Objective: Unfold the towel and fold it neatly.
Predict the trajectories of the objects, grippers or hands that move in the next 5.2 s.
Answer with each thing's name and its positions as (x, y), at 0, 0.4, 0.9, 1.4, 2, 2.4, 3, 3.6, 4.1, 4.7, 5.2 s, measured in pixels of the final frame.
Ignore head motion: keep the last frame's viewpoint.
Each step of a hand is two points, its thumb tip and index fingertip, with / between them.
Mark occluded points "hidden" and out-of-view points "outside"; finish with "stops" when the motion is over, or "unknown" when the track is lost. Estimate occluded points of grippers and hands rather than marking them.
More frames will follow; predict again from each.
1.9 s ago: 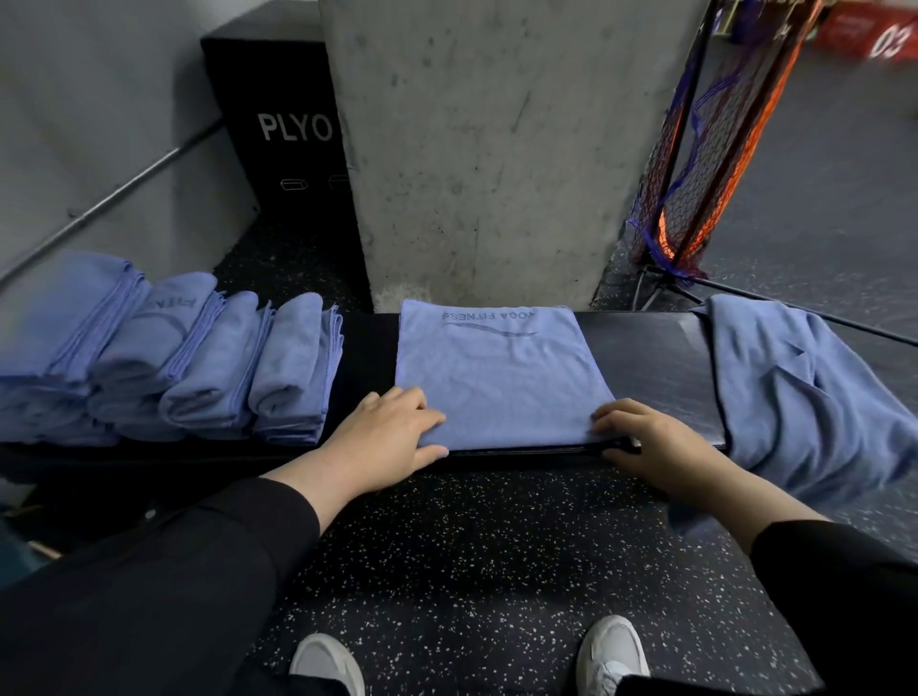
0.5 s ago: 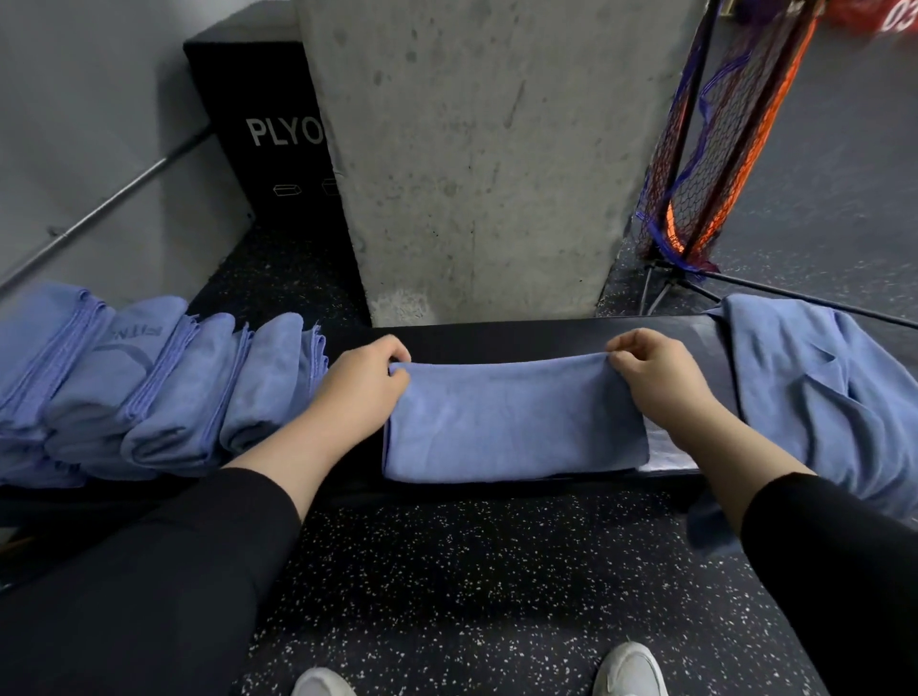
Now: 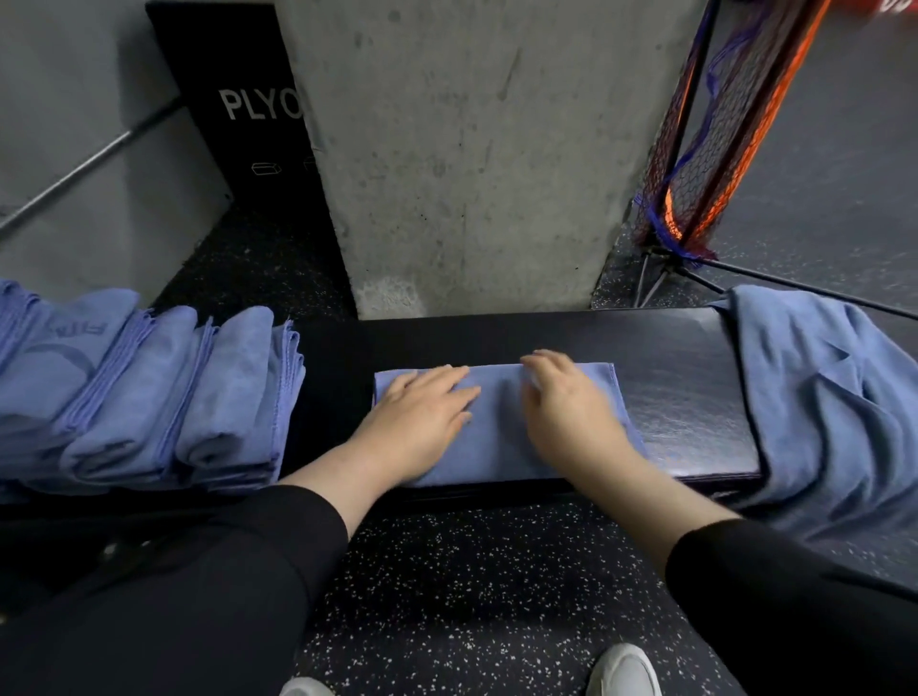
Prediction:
blue microfiber towel: (502, 423) (491, 411) (486, 389) (476, 396) (482, 384) (483, 445) (494, 419) (491, 420) (493, 413) (497, 422) (494, 409)
left hand: (468, 406)/(478, 379) (450, 411)/(457, 373) (418, 412)/(433, 374) (405, 467)/(426, 433) (446, 478)/(444, 453) (438, 420)/(436, 429) (464, 392)/(470, 355) (466, 418)/(467, 368) (470, 463)/(470, 403) (454, 416)/(427, 426) (477, 406)/(485, 375)
right hand: (528, 384)/(527, 368) (501, 407)/(510, 367) (472, 432)/(486, 441) (530, 453)/(506, 445) (523, 447)/(534, 462) (533, 422)/(546, 450) (543, 360)/(570, 348) (510, 429)/(515, 374) (528, 465)/(522, 434) (536, 421)/(547, 412) (519, 419)/(511, 390)

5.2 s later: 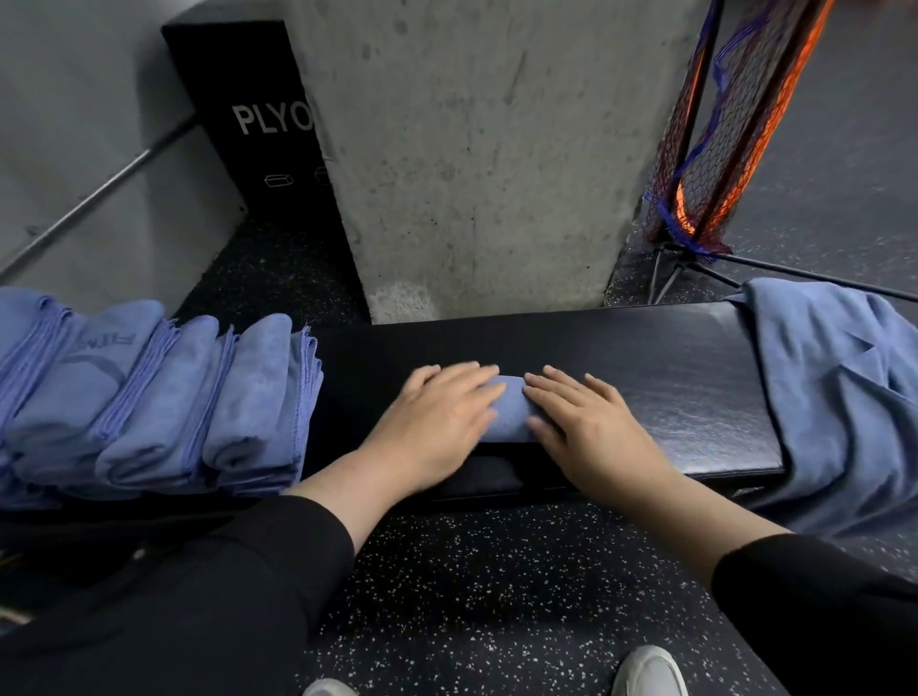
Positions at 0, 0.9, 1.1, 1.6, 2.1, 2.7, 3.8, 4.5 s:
blue microfiber towel: (509, 409) (504, 382) (476, 367) (359, 359) (211, 336) (189, 345) (200, 357) (200, 357)
blue microfiber towel: (842, 395) (842, 395) (842, 395) hidden hidden hidden (881, 411) outside
left hand: (492, 406)/(500, 375) (480, 393)/(464, 365) (445, 376)/(429, 354) (299, 406)/(275, 365) (72, 420)/(88, 377) (137, 413)/(164, 364) (618, 392)/(607, 370) (623, 383)/(621, 370)
right hand: (535, 418)/(526, 389) (546, 334)/(536, 332) (507, 332)/(503, 329) (357, 324)/(359, 323) (192, 284)/(221, 300) (235, 304)/(262, 287) (837, 433)/(891, 401) (747, 341)/(770, 373)

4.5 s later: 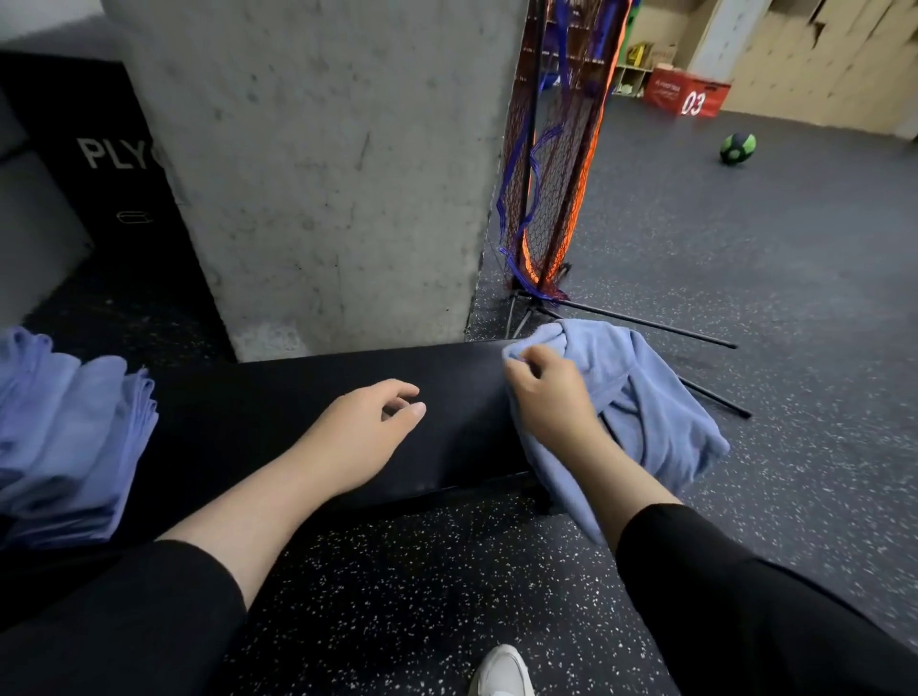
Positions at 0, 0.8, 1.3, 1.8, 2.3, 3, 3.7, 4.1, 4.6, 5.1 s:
blue microfiber towel: (610, 409) (411, 405) (397, 426) (393, 415) (358, 419) (328, 418) (317, 373) (332, 302) (359, 366) (355, 406)
left hand: (419, 400)/(423, 391) (311, 364)/(342, 374) (277, 375)/(276, 372) (360, 422)/(357, 386) (327, 399)/(310, 374) (309, 418)/(311, 390) (204, 325)/(198, 360) (218, 280)/(238, 286) (235, 355)/(235, 359) (258, 454)/(233, 478)
right hand: (514, 364)/(527, 387) (337, 347)/(333, 390) (431, 423)/(454, 395) (414, 414)/(439, 378) (388, 386)/(403, 356) (340, 422)/(352, 425) (442, 369)/(442, 390) (460, 317)/(444, 285) (460, 381)/(454, 373) (463, 432)/(485, 448)

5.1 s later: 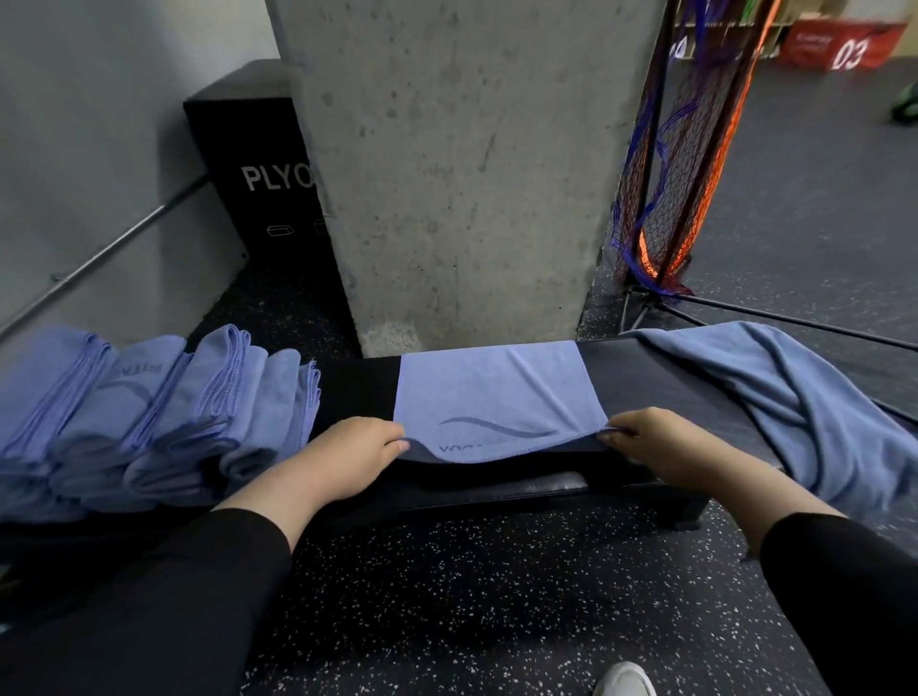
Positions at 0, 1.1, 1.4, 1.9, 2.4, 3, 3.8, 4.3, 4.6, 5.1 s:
blue microfiber towel: (498, 402) (488, 437) (476, 430) (486, 443) (495, 442) (498, 438) (501, 458) (513, 438) (511, 445) (511, 448)
left hand: (405, 441)/(385, 462) (382, 400)/(374, 425) (373, 359)/(378, 376) (396, 407)/(384, 428) (395, 397)/(388, 425) (411, 368)/(404, 388) (419, 443)/(400, 465) (394, 349)/(394, 372) (406, 366)/(402, 385) (413, 363)/(412, 357)
right hand: (600, 434)/(625, 452) (564, 360)/(578, 390) (541, 366)/(554, 389) (553, 393)/(570, 417) (593, 387)/(600, 421) (560, 360)/(567, 384) (578, 433)/(603, 457) (603, 322)/(605, 356) (576, 358)/(584, 378) (566, 362)/(579, 359)

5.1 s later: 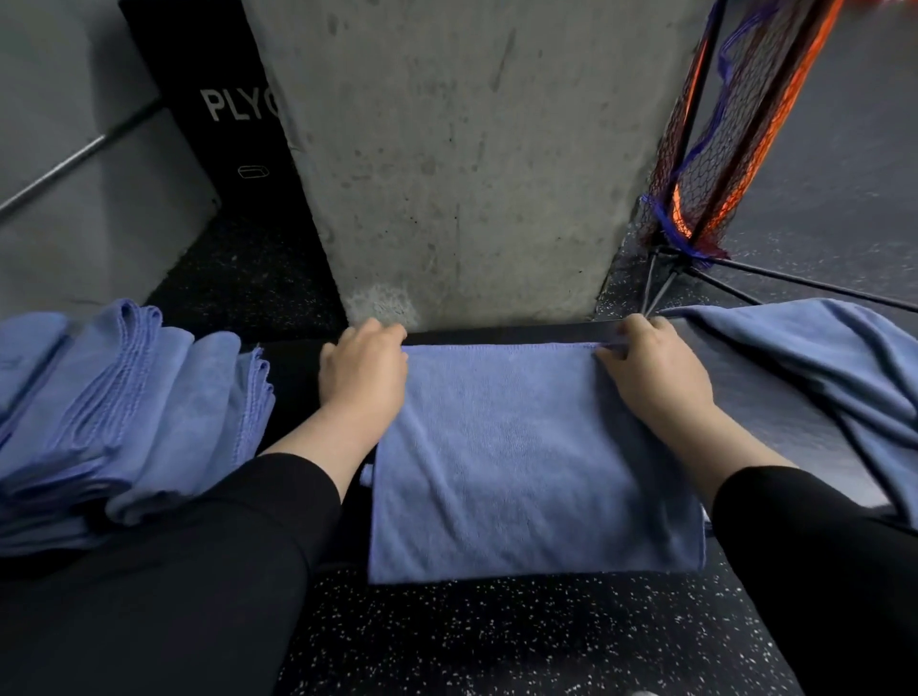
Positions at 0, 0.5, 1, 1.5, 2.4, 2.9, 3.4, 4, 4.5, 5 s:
blue microfiber towel: (525, 459) (530, 461) (541, 470) (560, 489) (521, 450) (502, 430) (499, 432) (511, 441) (515, 437) (510, 453)
left hand: (400, 347)/(399, 337) (399, 381)/(400, 374) (389, 347)/(376, 354) (226, 256)/(230, 287) (464, 418)/(465, 390) (454, 414)/(456, 373) (364, 439)/(356, 473) (403, 516)/(381, 496) (335, 449)/(340, 421) (410, 558)/(407, 514)
right hand: (600, 350)/(617, 345) (622, 358)/(631, 358) (686, 342)/(730, 354) (881, 225)/(915, 281) (560, 362)/(577, 339) (517, 422)/(530, 367) (593, 445)/(607, 412) (657, 449)/(681, 477) (683, 412)/(696, 418) (646, 505)/(647, 481)

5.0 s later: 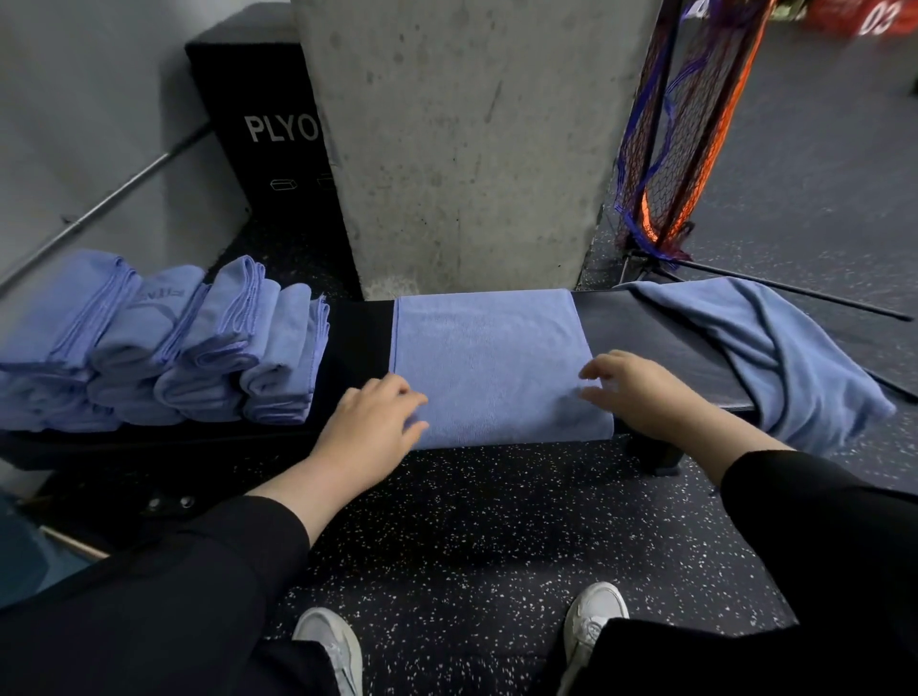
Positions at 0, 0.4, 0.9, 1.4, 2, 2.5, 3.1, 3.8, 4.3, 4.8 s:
blue microfiber towel: (495, 369) (495, 369) (495, 369) (491, 354) (499, 395) (494, 371) (489, 376) (474, 347) stops
left hand: (425, 422)/(423, 400) (428, 459)/(431, 395) (438, 435)/(429, 373) (393, 416)/(403, 402) (388, 379)/(389, 398) (393, 319)/(389, 334) (451, 368)/(454, 339) (435, 361)/(434, 336) (425, 391)/(439, 387) (440, 399)/(440, 378)
right hand: (578, 392)/(582, 382) (566, 463)/(557, 385) (560, 437)/(554, 378) (602, 399)/(586, 388) (604, 358)/(604, 377) (585, 311)/(588, 331) (499, 363)/(514, 339) (460, 377)/(477, 386) (490, 352)/(493, 358) (496, 406)/(491, 404)

